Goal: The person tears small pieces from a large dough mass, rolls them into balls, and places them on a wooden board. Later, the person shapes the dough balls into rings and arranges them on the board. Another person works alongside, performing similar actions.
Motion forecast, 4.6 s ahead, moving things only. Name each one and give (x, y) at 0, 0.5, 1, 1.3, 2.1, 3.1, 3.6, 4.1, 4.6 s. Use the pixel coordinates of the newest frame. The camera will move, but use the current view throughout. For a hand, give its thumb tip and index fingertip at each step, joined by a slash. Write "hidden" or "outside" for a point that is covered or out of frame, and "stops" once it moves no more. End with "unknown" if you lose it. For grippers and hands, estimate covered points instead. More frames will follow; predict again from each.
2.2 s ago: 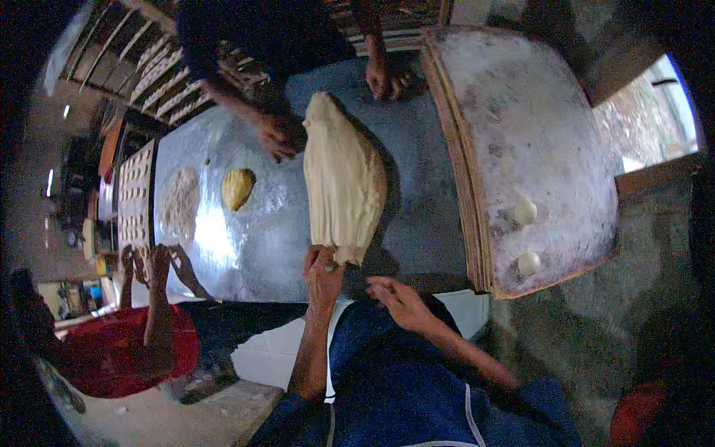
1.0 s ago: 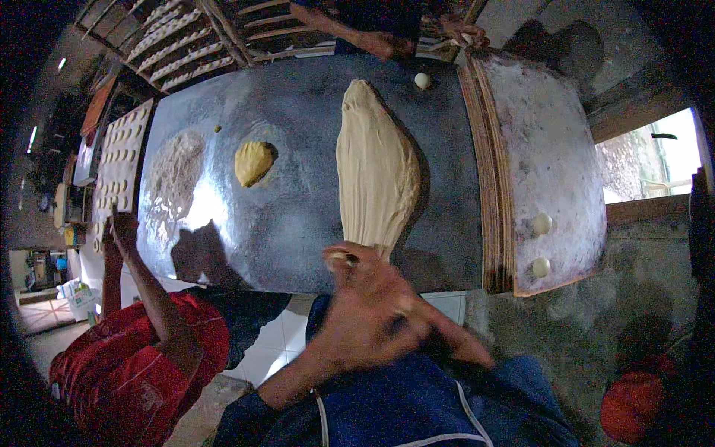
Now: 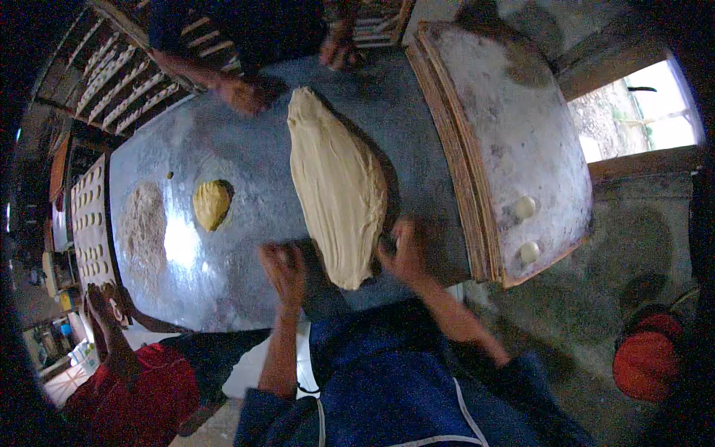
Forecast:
small dough ball: (400, 246) (432, 243) (436, 266) (427, 275) (556, 247) stops
small dough ball: (283, 257) (262, 266) (262, 273) (414, 231) (553, 208) stops
small dough ball: hidden hidden hidden hidden hidden (388, 371) (316, 286) (392, 257) (427, 247)
small dough ball: hidden hidden hidden hidden hidden hidden hidden (283, 266) (265, 261)
left hand: (292, 253)/(280, 250) (272, 261)/(262, 260) (275, 289)/(278, 269) (398, 257)/(438, 240) (343, 324)/(341, 322) (375, 256)/(386, 267) (378, 323)/(373, 321) (292, 254)/(270, 246) (300, 252)/(291, 245)
right hand: (389, 251)/(401, 234) (406, 248)/(413, 239) (419, 260)/(427, 249) (418, 285)/(422, 272) (364, 270)/(360, 247) (388, 354)/(401, 347) (311, 286)/(319, 280) (384, 261)/(391, 246) (409, 252)/(420, 234)

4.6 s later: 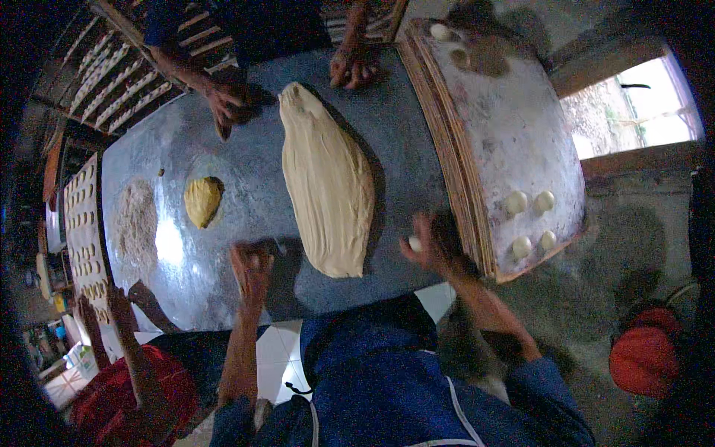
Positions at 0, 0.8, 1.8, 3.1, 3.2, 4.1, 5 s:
small dough ball: (416, 242) (391, 261) (578, 234) (565, 229) stops
small dough ball: (255, 260) (282, 275) (562, 195) stops
small dough ball: hidden hidden hidden (358, 365) (319, 316) (413, 263) (406, 268)
small dough ball: hidden hidden hidden (346, 287) (337, 286) (266, 280) (279, 284)
left hand: (289, 252)/(281, 245) (272, 258)/(263, 254) (555, 198)/(583, 174) (346, 252)/(351, 259) (343, 270)/(348, 270) (286, 263)/(278, 261) (291, 273)/(280, 265)
right hand: (398, 249)/(409, 231) (387, 243)/(396, 234) (561, 239)/(588, 230) (340, 354)/(334, 338) (310, 329)/(297, 303) (397, 262)/(407, 252) (386, 251)/(396, 238)

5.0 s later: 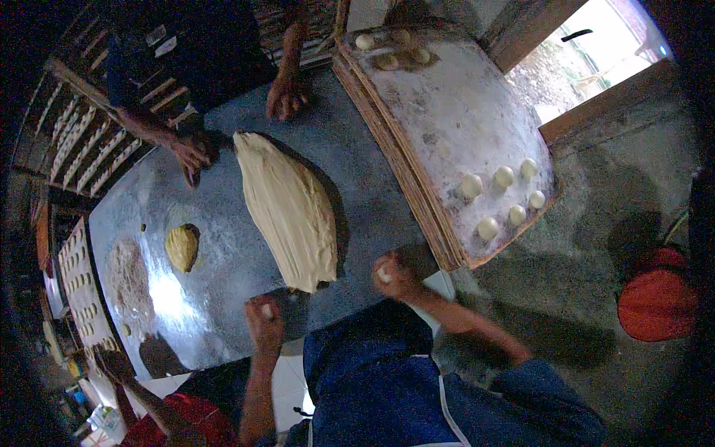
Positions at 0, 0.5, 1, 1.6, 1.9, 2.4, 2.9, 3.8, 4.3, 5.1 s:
small dough ball: (384, 274) (370, 269) (432, 262) (550, 187) (550, 187) hidden hidden hidden hidden hidden
small dough ball: (267, 312) (243, 315) (441, 175) (548, 162) (548, 162) hidden hidden hidden hidden hidden
left hand: (276, 300)/(264, 294) (248, 309)/(240, 303) (425, 198)/(457, 179) (539, 191)/(536, 150) (394, 328)/(364, 301) outside/(314, 445) outside (99, 386)/(94, 374) (63, 306)/(66, 296) (94, 169)/(104, 166)
right hand: (361, 262)/(367, 248) (371, 259)/(376, 255) (436, 274)/(441, 249) (524, 201)/(508, 185) (400, 309)/(364, 334) outside outside (96, 389)/(96, 384) (57, 311)/(52, 296) (79, 206)/(86, 200)

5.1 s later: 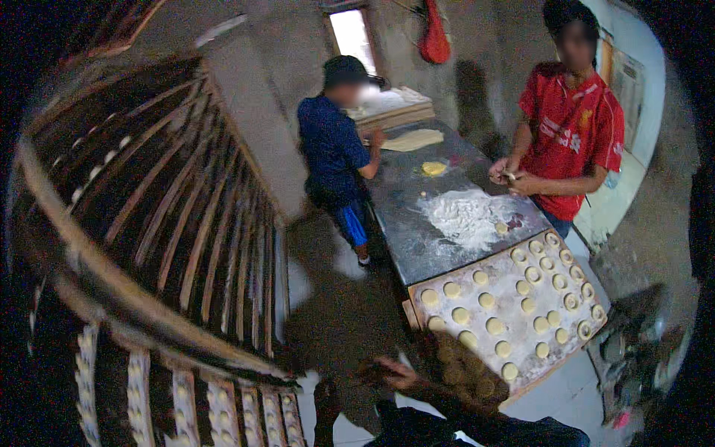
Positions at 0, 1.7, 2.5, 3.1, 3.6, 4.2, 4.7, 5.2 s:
flat dough disc: hidden hidden (415, 281) (430, 230) (423, 221) stops
dough piece shaped into a ring: hidden hidden hidden (442, 254) (432, 264) (435, 304) (421, 317) (408, 312)
left hand: (322, 378)/(323, 371) (430, 262)/(438, 261) (415, 286)/(419, 280) (434, 242)/(436, 242) (428, 251)/(440, 252) (443, 283)/(444, 291) (430, 303)/(425, 305) (416, 296)/(419, 306)
right hand: (379, 367)/(373, 358) (416, 245)/(422, 244) (416, 302)/(419, 308) (435, 247)/(444, 248) (451, 255)/(447, 254) (450, 289)/(432, 301) (427, 302)/(423, 311) (417, 299)/(407, 308)

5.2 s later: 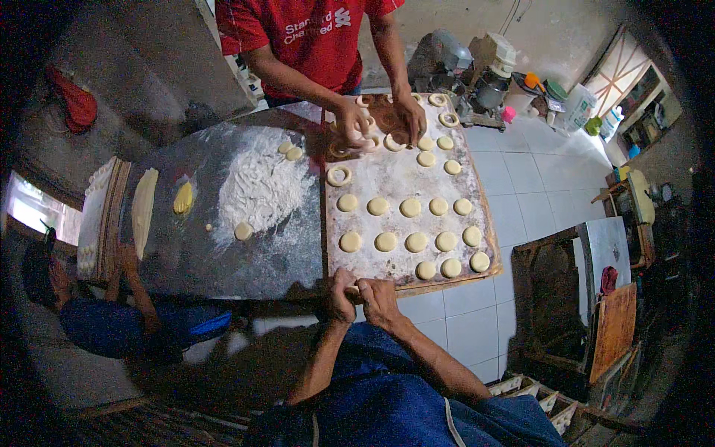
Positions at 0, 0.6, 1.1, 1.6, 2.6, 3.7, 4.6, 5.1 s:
flat dough disc: (385, 241) (386, 241) (349, 246) (253, 240) (253, 233) stops
dough piece shaped into a ring: (416, 241) (416, 241) (380, 242) (284, 218) (323, 242) (349, 264) (338, 246) (343, 242)
dough piece shaped into a ring: (426, 269) (426, 269) (426, 269) (426, 269) (426, 269) (426, 269) (425, 271) (277, 201)
left hand: (337, 275)/(347, 275) (347, 270)/(340, 265) (348, 246)/(341, 237) (267, 235)/(262, 230) (307, 235)/(310, 228) (335, 249)/(345, 251) (342, 244)/(334, 234) (275, 253)/(275, 251)
right hand: (358, 280)/(357, 293) (385, 260)/(381, 237) (375, 244)/(376, 237) (284, 221)/(289, 215) (345, 225)/(334, 242) (349, 254)/(355, 267) (428, 283)/(434, 272) (279, 211)/(283, 207)

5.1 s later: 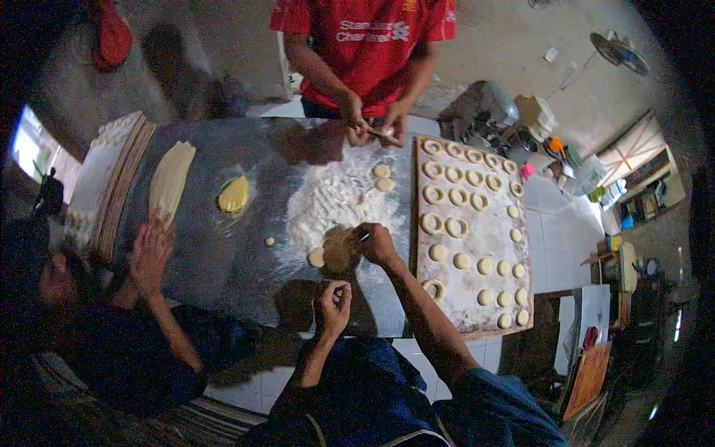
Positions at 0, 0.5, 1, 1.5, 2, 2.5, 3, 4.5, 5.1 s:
dough piece shaped into a ring: (360, 236) (366, 264) (396, 283) (425, 301) (446, 321) (449, 326) (442, 319) (448, 320) (448, 320)
flat dough disc: (486, 297) (486, 297) (486, 297) (486, 297) (486, 297) (486, 297) (486, 297) (382, 287) (431, 290)
left hand: (344, 288)/(342, 285) (364, 265)/(355, 257) (385, 281)/(382, 263) (414, 282)/(415, 280) (433, 299)/(427, 305) (438, 315)/(434, 305) (432, 309)/(431, 299) (375, 279)/(371, 273) (409, 282)/(404, 280)
right hand: (349, 243)/(351, 238) (368, 270)/(381, 254) (413, 266)/(399, 272) (433, 281)/(423, 302) (449, 310)/(435, 318) (453, 324)/(444, 329) (466, 315)/(474, 300) (379, 293)/(390, 266) (428, 276)/(413, 288)

